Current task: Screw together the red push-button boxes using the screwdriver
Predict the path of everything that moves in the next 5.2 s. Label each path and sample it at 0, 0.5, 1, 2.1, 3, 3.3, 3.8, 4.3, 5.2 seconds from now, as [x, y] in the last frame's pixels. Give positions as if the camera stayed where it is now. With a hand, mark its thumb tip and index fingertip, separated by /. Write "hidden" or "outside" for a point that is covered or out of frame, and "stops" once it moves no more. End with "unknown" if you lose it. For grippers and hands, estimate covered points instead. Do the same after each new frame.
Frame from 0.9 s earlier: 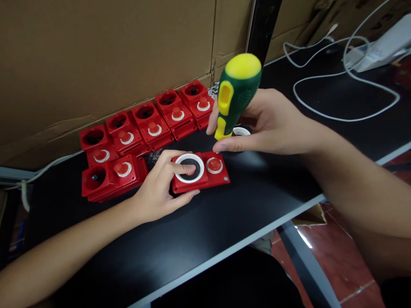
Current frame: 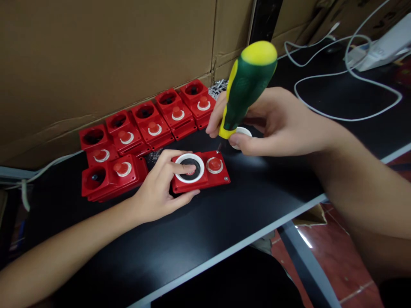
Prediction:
green and yellow screwdriver: [245, 92] [251, 101] [240, 95] [262, 89] [245, 89] [231, 84] [236, 88] [240, 91] [254, 88]
right hand: [224, 148]/[211, 141] [220, 163]/[222, 134] [218, 158]/[213, 138] [218, 159]/[220, 136] [217, 154]/[217, 131] [222, 143]/[222, 124] [216, 146]/[217, 123] [216, 160]/[218, 134] [214, 157]/[211, 131]

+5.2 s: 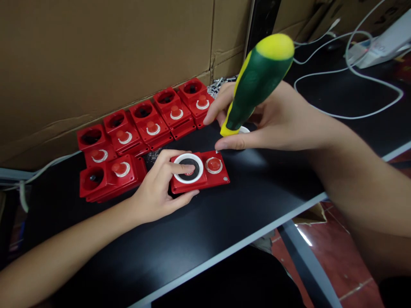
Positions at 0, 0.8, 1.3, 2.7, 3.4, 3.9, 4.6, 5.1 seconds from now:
green and yellow screwdriver: [253, 86] [237, 72] [224, 143] hidden [282, 81] [286, 106] [268, 108] [243, 115]
right hand: [213, 157]/[210, 130] [231, 124]/[223, 115] [219, 155]/[234, 150] unknown

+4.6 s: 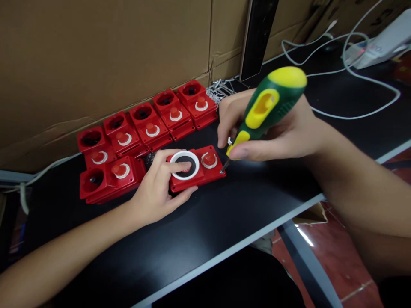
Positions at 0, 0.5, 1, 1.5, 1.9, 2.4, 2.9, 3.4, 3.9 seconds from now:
green and yellow screwdriver: [265, 110] [241, 117] [239, 118] [241, 121] [238, 125] [234, 119] [236, 117] [233, 114] [231, 117]
right hand: [219, 161]/[223, 152] [218, 182]/[219, 160] [218, 179]/[208, 153] [220, 177]/[218, 158] [222, 177]/[214, 159] [213, 186]/[218, 152] [212, 172]/[242, 156] [210, 166]/[229, 155] [217, 176]/[222, 158]

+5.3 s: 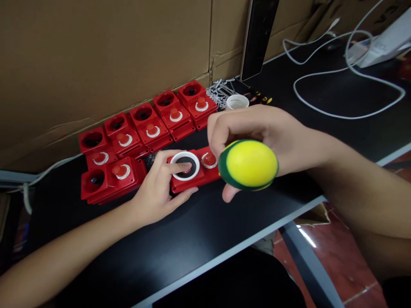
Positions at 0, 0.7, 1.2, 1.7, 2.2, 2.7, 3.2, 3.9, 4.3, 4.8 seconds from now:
green and yellow screwdriver: [246, 166] [235, 135] [228, 113] [247, 102] [228, 108] [230, 104] [230, 109] [243, 107] [249, 107] [234, 107]
left hand: [194, 188]/[194, 173] [193, 185]/[190, 168] [190, 181]/[186, 163] stops

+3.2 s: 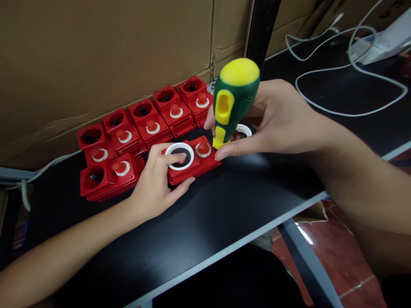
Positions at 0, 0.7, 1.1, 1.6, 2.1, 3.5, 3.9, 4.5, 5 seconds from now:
green and yellow screwdriver: [232, 104] [245, 101] [251, 102] [236, 102] [249, 98] [250, 97] [240, 100] [254, 86] [226, 93]
right hand: [217, 174]/[221, 135] [220, 168]/[215, 148] [214, 166]/[217, 137] [222, 164]/[217, 135] [222, 168]/[213, 148] [223, 168]/[214, 142] [220, 162]/[213, 138] [220, 163]/[211, 142] [219, 159]/[209, 128]

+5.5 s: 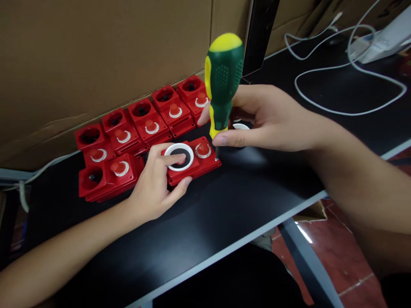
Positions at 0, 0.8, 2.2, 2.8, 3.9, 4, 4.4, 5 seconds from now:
green and yellow screwdriver: [223, 87] [234, 100] [245, 87] [253, 85] [238, 85] [241, 85] [255, 82] [224, 88]
right hand: [208, 151]/[211, 135] [219, 170]/[217, 140] [221, 164]/[210, 135] [227, 152]/[202, 134] [223, 158]/[207, 130] [222, 153]/[202, 131] [212, 160]/[205, 139] [218, 153]/[219, 133]

